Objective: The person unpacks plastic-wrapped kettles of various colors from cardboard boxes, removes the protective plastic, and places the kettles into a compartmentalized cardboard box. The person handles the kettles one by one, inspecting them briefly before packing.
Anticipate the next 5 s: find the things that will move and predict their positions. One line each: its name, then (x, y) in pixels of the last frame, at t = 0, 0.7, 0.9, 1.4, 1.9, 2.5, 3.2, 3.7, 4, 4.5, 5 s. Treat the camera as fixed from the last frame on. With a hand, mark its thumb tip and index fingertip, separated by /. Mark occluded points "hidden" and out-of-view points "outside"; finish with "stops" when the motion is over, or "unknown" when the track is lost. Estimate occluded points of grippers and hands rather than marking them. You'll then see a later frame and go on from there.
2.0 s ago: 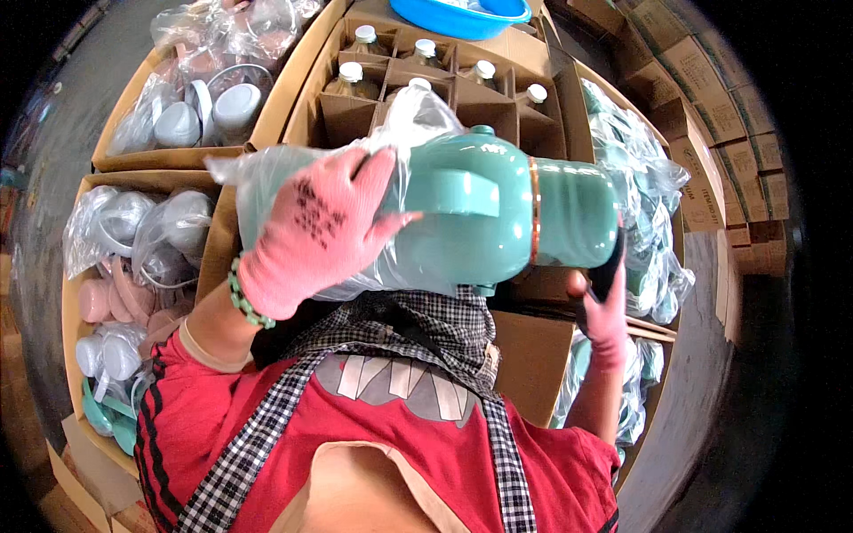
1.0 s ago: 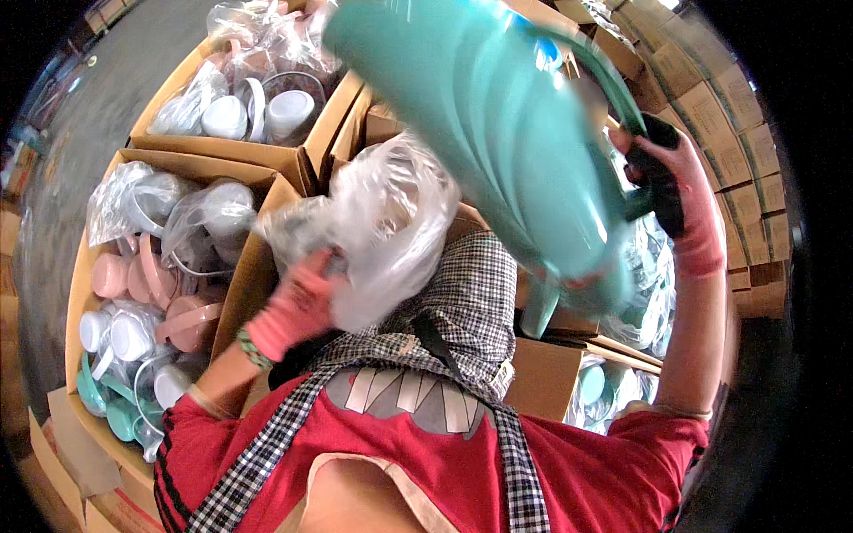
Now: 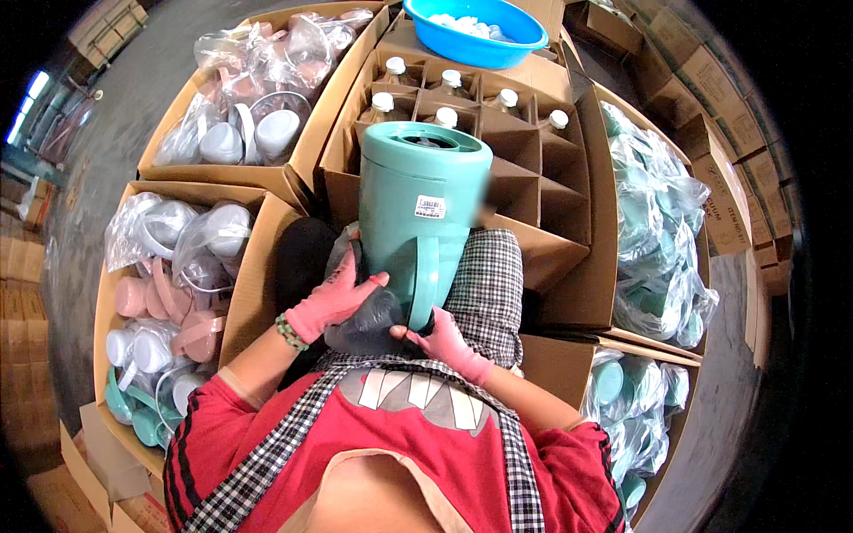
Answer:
teal thermos kettle body: (416, 229) (443, 244) (399, 238) (429, 244) (407, 240) (403, 260) (413, 235) stops
teal threaded base cap: (426, 144) (468, 167) (404, 159) (445, 162) (418, 146) (399, 98) (391, 80) (348, 110) (353, 113) (311, 127) (253, 117)
silver glass vacuum liner: (443, 121) (443, 121) (443, 121) (443, 121) (443, 121) hidden hidden (450, 134) (455, 139) (492, 78) (395, 63)
left hand: (381, 277)/(363, 229) (458, 186)/(438, 147) (359, 135)/(373, 129) (432, 198)/(423, 150) (405, 159)/(387, 116) (384, 184)/(364, 128) (398, 148)/(367, 113) (345, 148)/(342, 137) (338, 149)/(342, 146) (299, 140)/(318, 123) (287, 80)/(312, 80)
right hand: (399, 333)/(409, 309) (516, 150)/(495, 144) (491, 163)/(476, 146) (510, 154)/(492, 150) (482, 145)/(466, 144) (407, 180)/(409, 98) (402, 90)/(403, 78) (451, 123)/(464, 110) (442, 140)/(457, 121) (549, 33)/(551, 32) (455, 137)/(455, 107)

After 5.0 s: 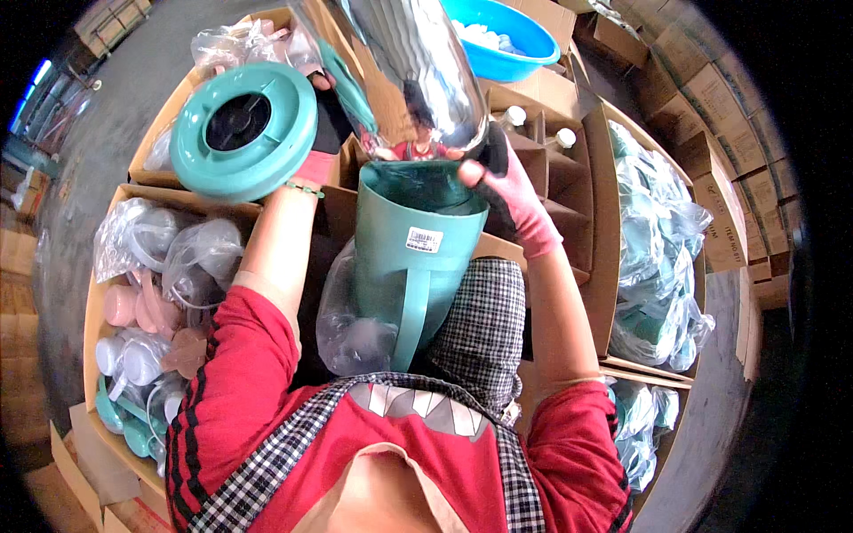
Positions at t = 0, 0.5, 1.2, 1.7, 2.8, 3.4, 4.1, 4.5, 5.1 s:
teal thermos kettle body: (413, 260) (413, 260) (413, 284) (407, 280) (405, 276) (412, 280) (401, 270) (409, 265) (400, 269)
teal threaded base cap: (244, 129) (294, 212) (312, 247) (421, 186) (419, 198) (431, 210) (417, 202) (428, 201) (421, 202)
silver glass vacuum liner: (407, 73) (417, 146) (409, 225) hidden hidden hidden hidden hidden hidden
left hand: (283, 88)/(311, 88) (307, 159)/(331, 157) (331, 202)/(341, 172) (387, 209)/(369, 139) (363, 148)/(389, 149) (390, 168)/(397, 169) (363, 169)/(366, 170) (370, 175)/(366, 168) (359, 182)/(369, 181)
right hand: (471, 164)/(469, 126) (454, 162)/(460, 111) (407, 247)/(430, 214) (487, 159)/(463, 147) (488, 170)/(473, 171) (466, 167)/(447, 159) (481, 188)/(458, 189) (496, 179)/(473, 178) (456, 196)/(444, 194)

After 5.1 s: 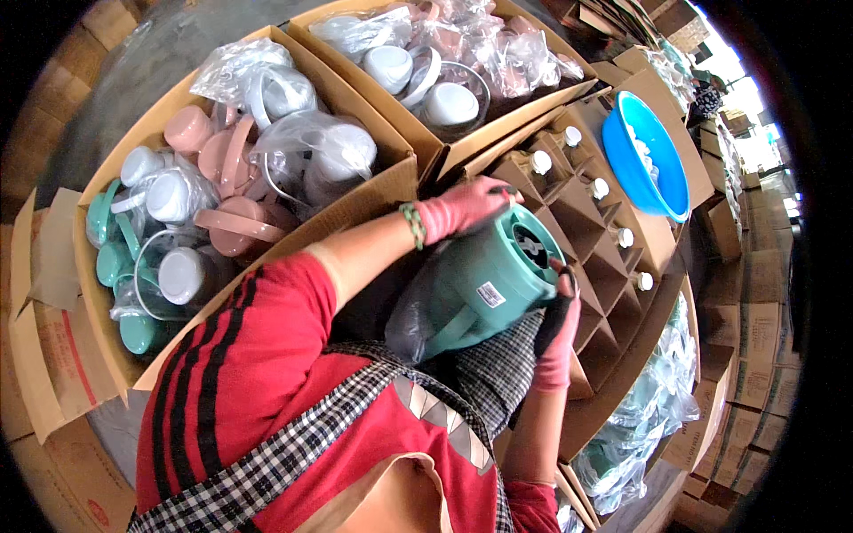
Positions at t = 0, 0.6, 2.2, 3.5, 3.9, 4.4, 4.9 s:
teal thermos kettle body: (473, 286) (474, 310) (476, 308) (528, 321) stops
teal threaded base cap: (528, 249) (523, 286) (522, 283) (564, 266) stops
clear plastic bag: (411, 320) (411, 320) (411, 320) (384, 80) (585, 222) (480, 127) (472, 200)
left hand: (517, 204)/(518, 207) (521, 211)/(521, 239) (511, 207)/(505, 225) (430, 289)/(469, 279) (385, 277)/(408, 268) (433, 84)/(441, 48) (445, 181)/(449, 146)
right hand: (572, 273)/(557, 261) (554, 302)/(564, 275) (495, 361)/(491, 358) (591, 357)/(539, 335) (639, 254)/(641, 240) (454, 281)/(459, 267) (547, 228)/(521, 203)

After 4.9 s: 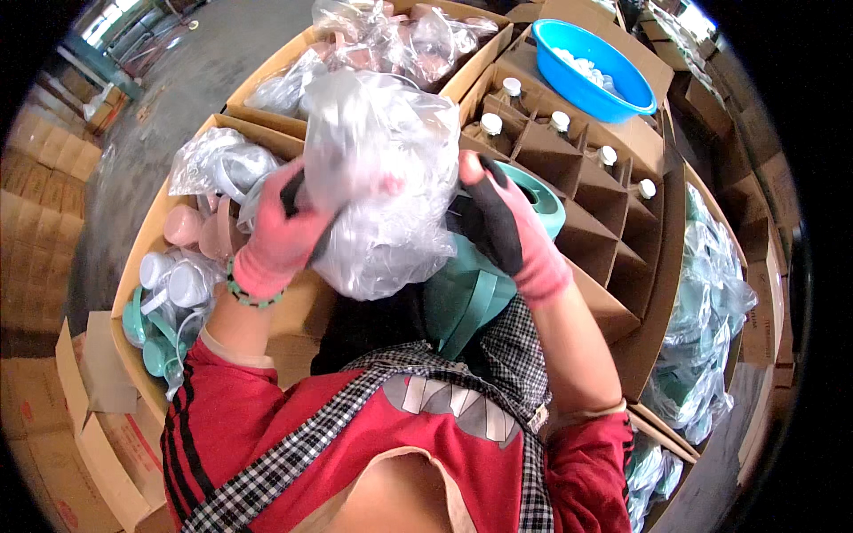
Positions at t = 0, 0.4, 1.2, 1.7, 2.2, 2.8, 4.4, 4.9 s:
teal thermos kettle body: (477, 280) (477, 280) (482, 267) (497, 254) (543, 253) (571, 277) (305, 179) (323, 218)
teal threaded base cap: (530, 197) (530, 197) (509, 195) (534, 177) (586, 142) hidden hidden hidden
clear plastic bag: (380, 187) (453, 92) (497, 233) (494, 228) (552, 219) (594, 212) (293, 212) (294, 231)
gray thermos kettle body: (295, 206) (295, 206) (295, 206) (295, 206) (295, 206) (295, 206) hidden (147, 263)
clear plastic bag: (284, 209) (284, 209) (284, 209) (284, 209) (284, 209) (284, 209) hidden (152, 276)
left hand: (347, 184)/(343, 155) (272, 74)/(261, 73) (409, 284)/(417, 280) (414, 291)/(422, 282) (514, 226)/(503, 177) (474, 267)/(508, 253) unknown
right hand: (459, 174)/(442, 166) (600, 123)/(589, 91) (503, 336)/(507, 317) (504, 301)/(509, 291) (608, 295)/(647, 273) (561, 351)/(594, 330) (332, 180)/(316, 180) (287, 227)/(298, 244)

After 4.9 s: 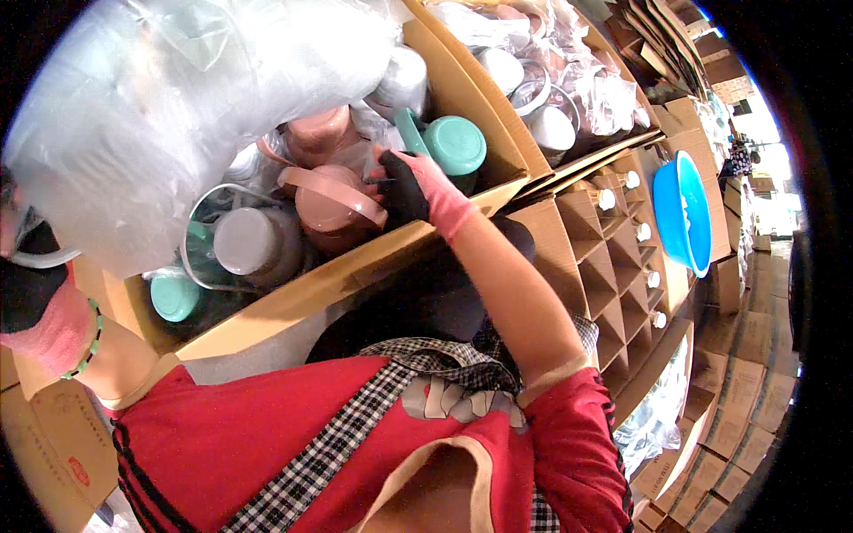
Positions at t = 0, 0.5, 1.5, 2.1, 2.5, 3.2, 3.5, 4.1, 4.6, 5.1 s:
teal thermos kettle body: (433, 163) (426, 160) (405, 135) stops
clear plastic bag: (393, 153) (385, 155) (364, 154) stops
gray thermos kettle body: (200, 87) (216, 63) (722, 448) (476, 292) (473, 295) (573, 340) (603, 379) (586, 385) (584, 377) (573, 402)
clear plastic bag: (193, 107) (225, 72) (701, 398) (466, 268) (533, 303) (459, 305) (492, 358) (482, 333) (481, 343) (479, 347)
right hand: (382, 142)/(380, 166) (378, 196)/(392, 178) (676, 373)/(686, 336) (536, 335)/(538, 296) (540, 315)/(530, 302) outside/(766, 441) (689, 441)/(719, 392) (630, 474)/(694, 423) (659, 423)/(676, 402) (644, 453)/(669, 421)

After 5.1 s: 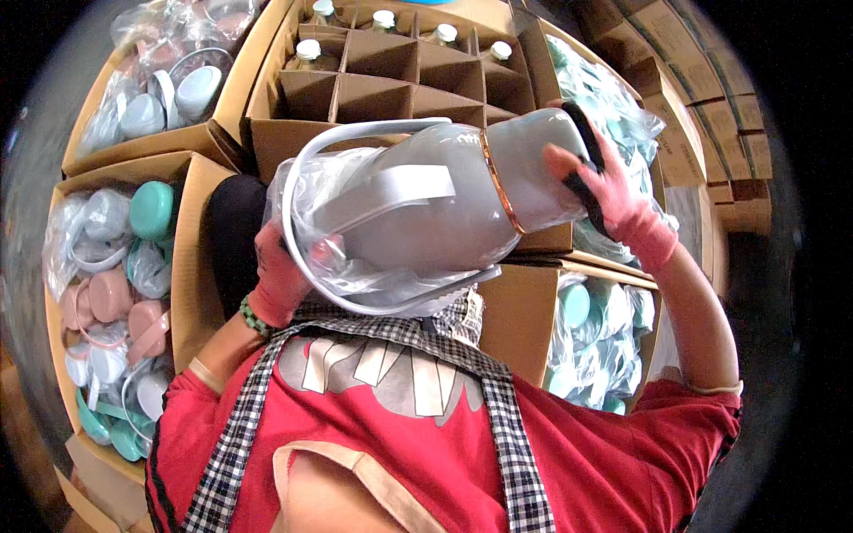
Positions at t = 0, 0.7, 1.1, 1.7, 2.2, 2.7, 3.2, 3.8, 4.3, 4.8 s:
gray thermos kettle body: (413, 213) (418, 194) (333, 60) (336, 162) (318, 174) (348, 174) (345, 176) (336, 174) stops
clear plastic bag: (346, 260) (306, 211) (200, 154) (204, 209) (197, 202) stops
gray threaded base cap: hidden hidden hidden (367, 75) (314, 94) (351, 90) (341, 89) (346, 61) (271, 22) (217, 57)
left hand: (337, 243)/(313, 219) (255, 225)/(251, 206) (161, 205)/(144, 180) (216, 299)/(219, 289) (94, 189)/(105, 145) (300, 82)/(299, 76) (313, 96)/(292, 72) (328, 101)/(297, 51) (291, 91)/(255, 61) (211, 85)/(220, 75)
right hand: (554, 159)/(552, 104) (466, 129)/(462, 89) (352, 155)/(371, 110) (343, 266)/(355, 234) (372, 284)/(369, 257) (406, 80)/(387, 78) (392, 67)/(381, 71) (427, 28)/(386, 31) (326, 20)/(333, 37) (325, 4)/(331, 34)

